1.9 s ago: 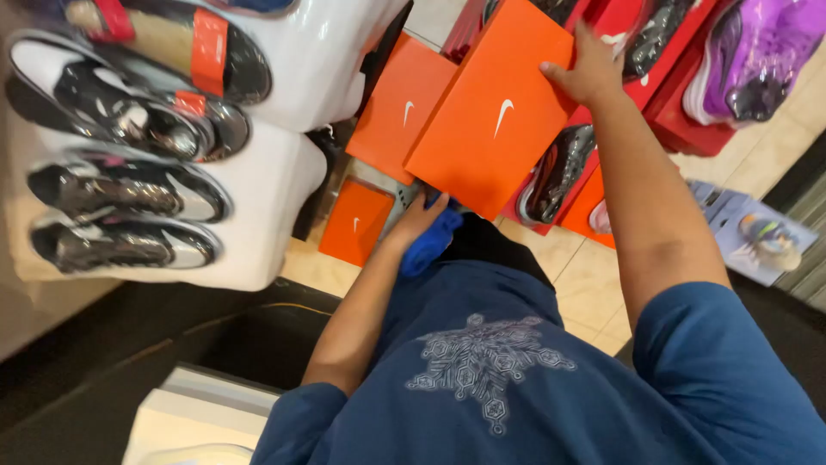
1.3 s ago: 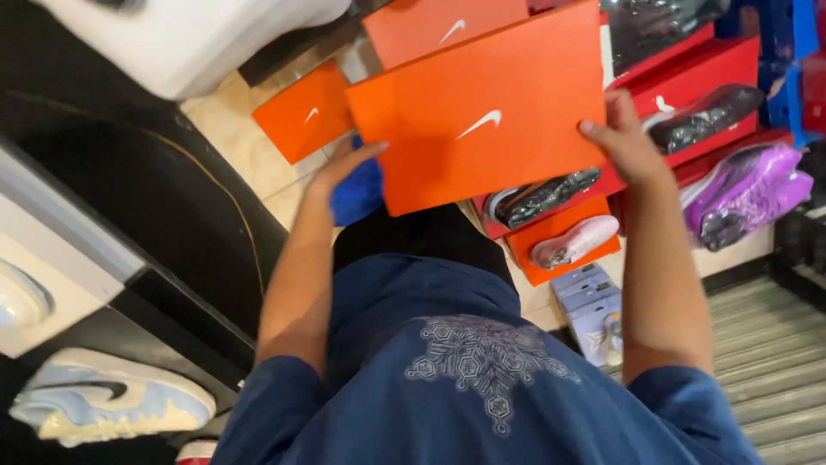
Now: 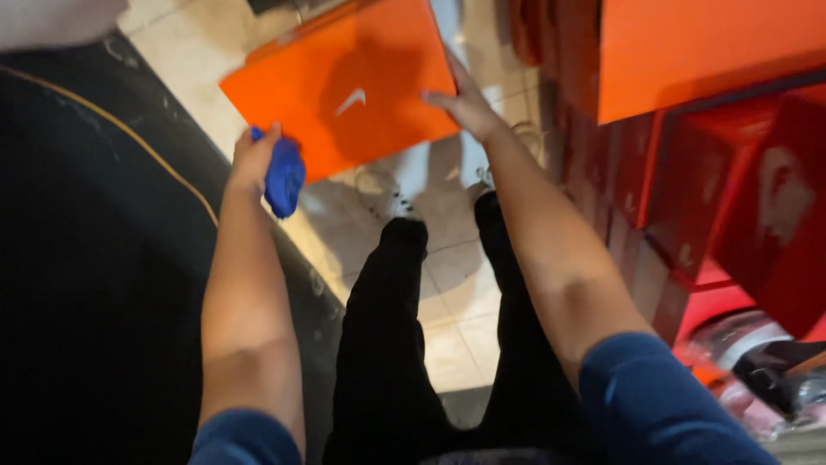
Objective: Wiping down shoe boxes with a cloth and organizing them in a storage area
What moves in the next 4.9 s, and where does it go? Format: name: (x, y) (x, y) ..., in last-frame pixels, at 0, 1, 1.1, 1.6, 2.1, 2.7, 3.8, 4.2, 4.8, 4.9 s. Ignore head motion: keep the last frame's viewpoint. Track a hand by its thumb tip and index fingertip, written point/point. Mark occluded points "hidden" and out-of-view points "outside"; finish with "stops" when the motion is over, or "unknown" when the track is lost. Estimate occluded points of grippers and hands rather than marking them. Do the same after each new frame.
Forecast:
orange Nike shoe box: (346, 93) (367, 53) (366, 53) (317, 22) stops
orange Nike shoe box: (723, 45) (723, 45) (723, 45) (723, 45) (723, 45) outside (465, 23) (387, 214) outside outside
blue cloth: (283, 174) (301, 140) (303, 139) (421, 223) outside outside outside hidden outside outside
left hand: (278, 125)/(276, 129) (292, 84)/(288, 94) (291, 84)/(286, 95) (394, 173)/(376, 155) (557, 64)/(529, 44) outside (342, 53)/(288, 12) (222, 294)/(179, 224) outside outside
right hand: (421, 93)/(435, 40) (444, 49)/(466, 11) (442, 50)/(463, 10) (436, 250)/(459, 177) outside outside outside unknown

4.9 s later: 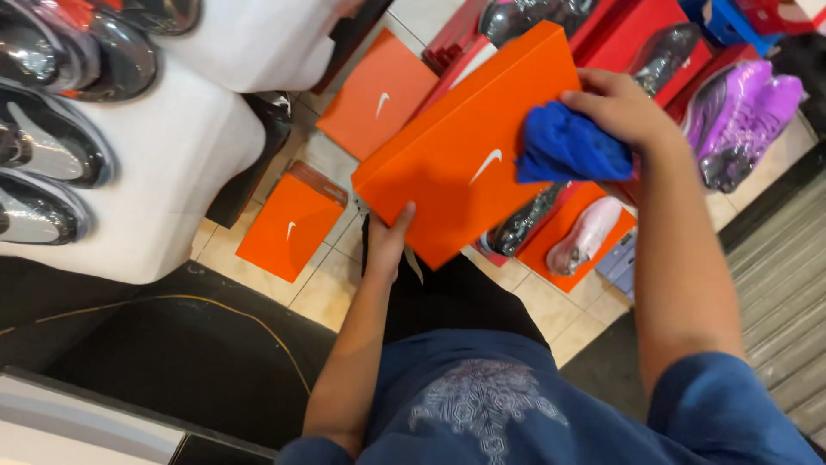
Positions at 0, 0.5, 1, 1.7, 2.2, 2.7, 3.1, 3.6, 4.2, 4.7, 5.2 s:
orange Nike shoe box: (475, 152) (473, 130) (479, 177) (479, 182) (473, 181) (453, 169) (424, 160) (417, 162) (431, 176) (452, 165) (459, 171)
blue cloth: (572, 147) (462, 154) (546, 126) (494, 174) (513, 168) (553, 110) (516, 63) (502, 71) (449, 175) (485, 161) (480, 177)
left hand: (411, 203)/(395, 188) (398, 142)/(358, 107) (421, 162)/(415, 144) (415, 162)/(404, 146) (413, 157)/(405, 142) (424, 133)/(409, 104) (399, 123)/(370, 96) (394, 120)/(365, 100) (413, 120)/(393, 99) (422, 110)/(413, 89) (426, 113)/(422, 99)
right hand: (566, 97)/(560, 81) (468, 141)/(470, 114) (494, 151)/(516, 126) (464, 215)/(466, 196) (468, 188)/(492, 160) (505, 122)/(545, 84) (498, 24)/(489, 26) (481, 36)/(475, 45) (418, 220)/(432, 185) (437, 192)/(463, 153) (436, 210)/(455, 176)

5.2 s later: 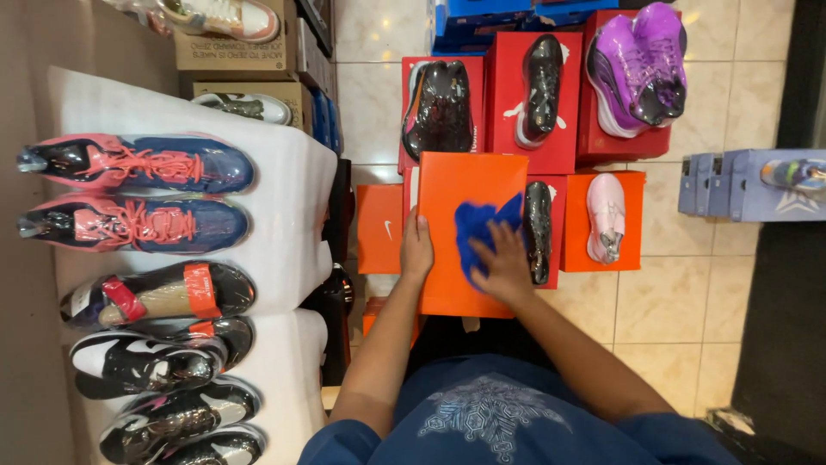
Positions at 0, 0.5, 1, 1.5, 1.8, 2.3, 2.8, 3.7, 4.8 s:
orange Nike shoe box: (471, 234) (470, 238) (465, 238) (461, 236) (462, 241) (466, 237) (473, 218) (448, 199) (466, 208)
blue cloth: (485, 230) (473, 259) (482, 257) (510, 237) (515, 193) (514, 318) (480, 252) (421, 283) (415, 224)
left hand: (421, 216)/(416, 206) (423, 219)/(415, 210) (427, 221)/(409, 210) (437, 224)/(407, 214) (440, 228)/(408, 217) (439, 224)/(409, 213) (499, 278)/(475, 227) (408, 278)/(403, 276) (412, 208)/(406, 205)
right hand: (470, 270)/(467, 241) (467, 300)/(460, 271) (461, 294)/(462, 261) (503, 229)/(518, 214) (506, 180)/(514, 175) (502, 304)/(512, 289) (484, 251)/(468, 240) (446, 214)/(437, 156) (464, 225)/(449, 166)

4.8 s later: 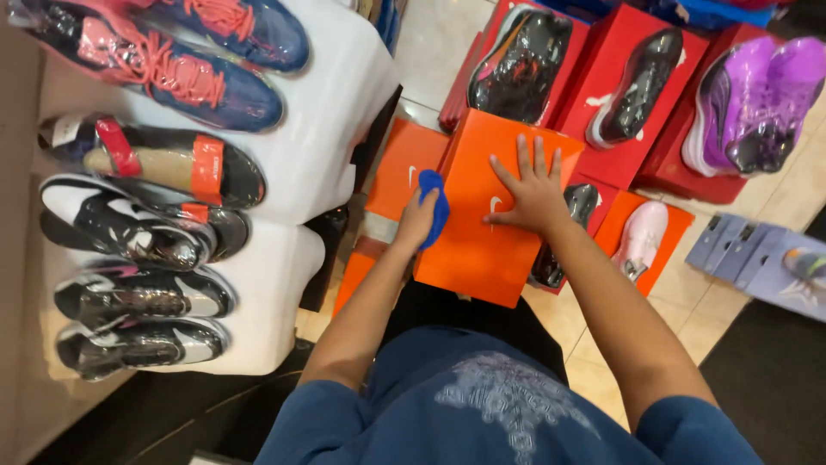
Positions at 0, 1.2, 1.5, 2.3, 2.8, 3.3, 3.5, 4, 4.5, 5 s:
blue cloth: (434, 207) (481, 112) (534, 123) (481, 164) (482, 204) (482, 249) (535, 208) (541, 213) (543, 193) (529, 269)
left hand: (436, 189)/(430, 184) (476, 174)/(464, 145) (473, 170)/(459, 143) (450, 181)/(454, 159) (445, 176)/(444, 153) (446, 179)/(442, 161) (450, 177)/(441, 157) (457, 176)/(436, 159) (459, 178)/(440, 161) (507, 236)/(504, 190)
right hand: (486, 223)/(490, 155) (468, 89)/(476, 100) (526, 103)/(537, 112) (457, 204)/(462, 178) (453, 245)/(458, 213) (457, 290)/(459, 257) (500, 236)/(547, 204) (533, 220)/(536, 208) (528, 208)/(540, 197) (533, 276)/(547, 256)

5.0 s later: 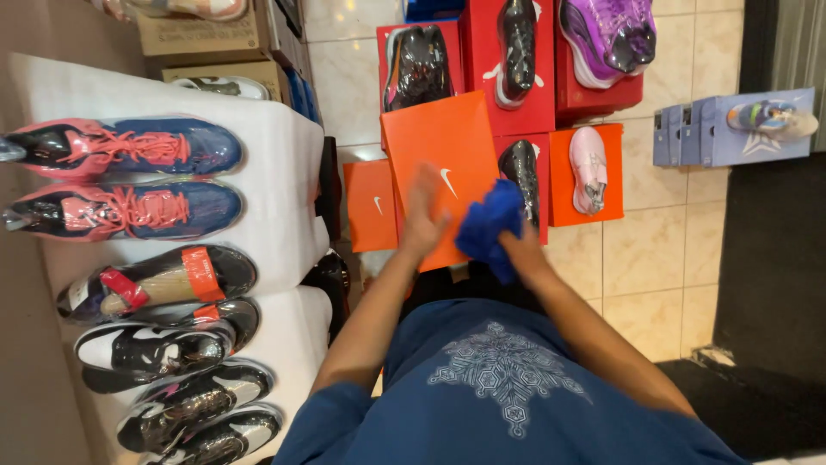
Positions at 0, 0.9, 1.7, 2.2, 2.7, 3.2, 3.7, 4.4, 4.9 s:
orange Nike shoe box: (443, 181) (452, 182) (477, 159) (477, 159) (480, 163) (484, 161) (487, 162) (501, 143) (495, 157)
blue cloth: (492, 229) (405, 224) (489, 106) (483, 96) (504, 103) (515, 106) (529, 163) (482, 120) (520, 108)
left hand: (452, 208)/(435, 170) (397, 198)/(413, 200) (520, 118)/(496, 90) (509, 106)/(488, 82) (538, 120)/(515, 92) (554, 124)/(535, 88) (541, 208)/(548, 172) (517, 118)/(485, 111) (559, 120)/(531, 98)
right hand: (497, 234)/(503, 212) (483, 203)/(498, 174) (566, 207)/(552, 142) (575, 212)/(569, 146) (583, 219)/(573, 151) (586, 208)/(571, 152) (587, 208)/(574, 146) (589, 203)/(586, 140) (585, 208)/(578, 150)

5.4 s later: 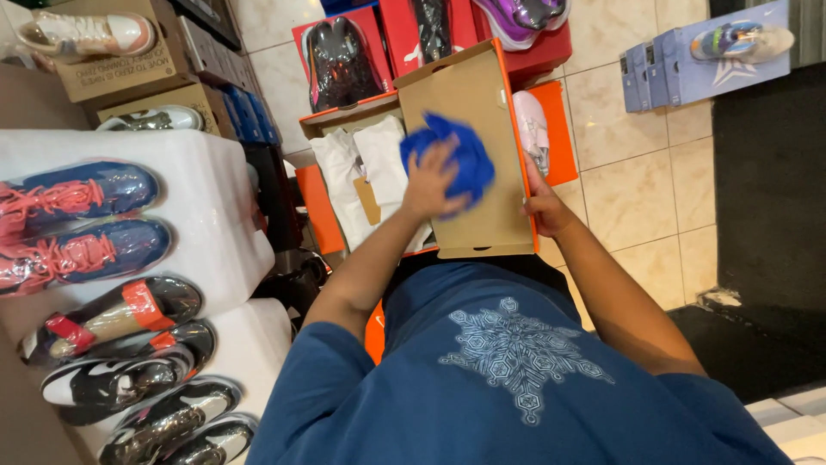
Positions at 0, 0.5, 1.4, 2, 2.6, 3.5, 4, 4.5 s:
orange Nike shoe box: (419, 161) (421, 164) (393, 158) (360, 178) (324, 313) (332, 300) (331, 295) (305, 304)
blue cloth: (450, 161) (463, 190) (340, 260) (377, 268) (348, 387) (351, 348) (355, 341) (328, 336)
left hand: (472, 197)/(460, 165) (472, 226)/(476, 197) (342, 258)/(341, 243) (352, 244)/(345, 233) (328, 363)/(328, 353) (332, 339)/(340, 349) (336, 334)/(343, 341) (303, 341)/(319, 324)
right hand: (526, 214)/(518, 150) (526, 220)/(523, 159) (348, 209)/(370, 158) (356, 138)/(365, 112) (322, 285)/(305, 248) (329, 275)/(324, 257) (324, 271)/(324, 253) (326, 305)/(314, 289)

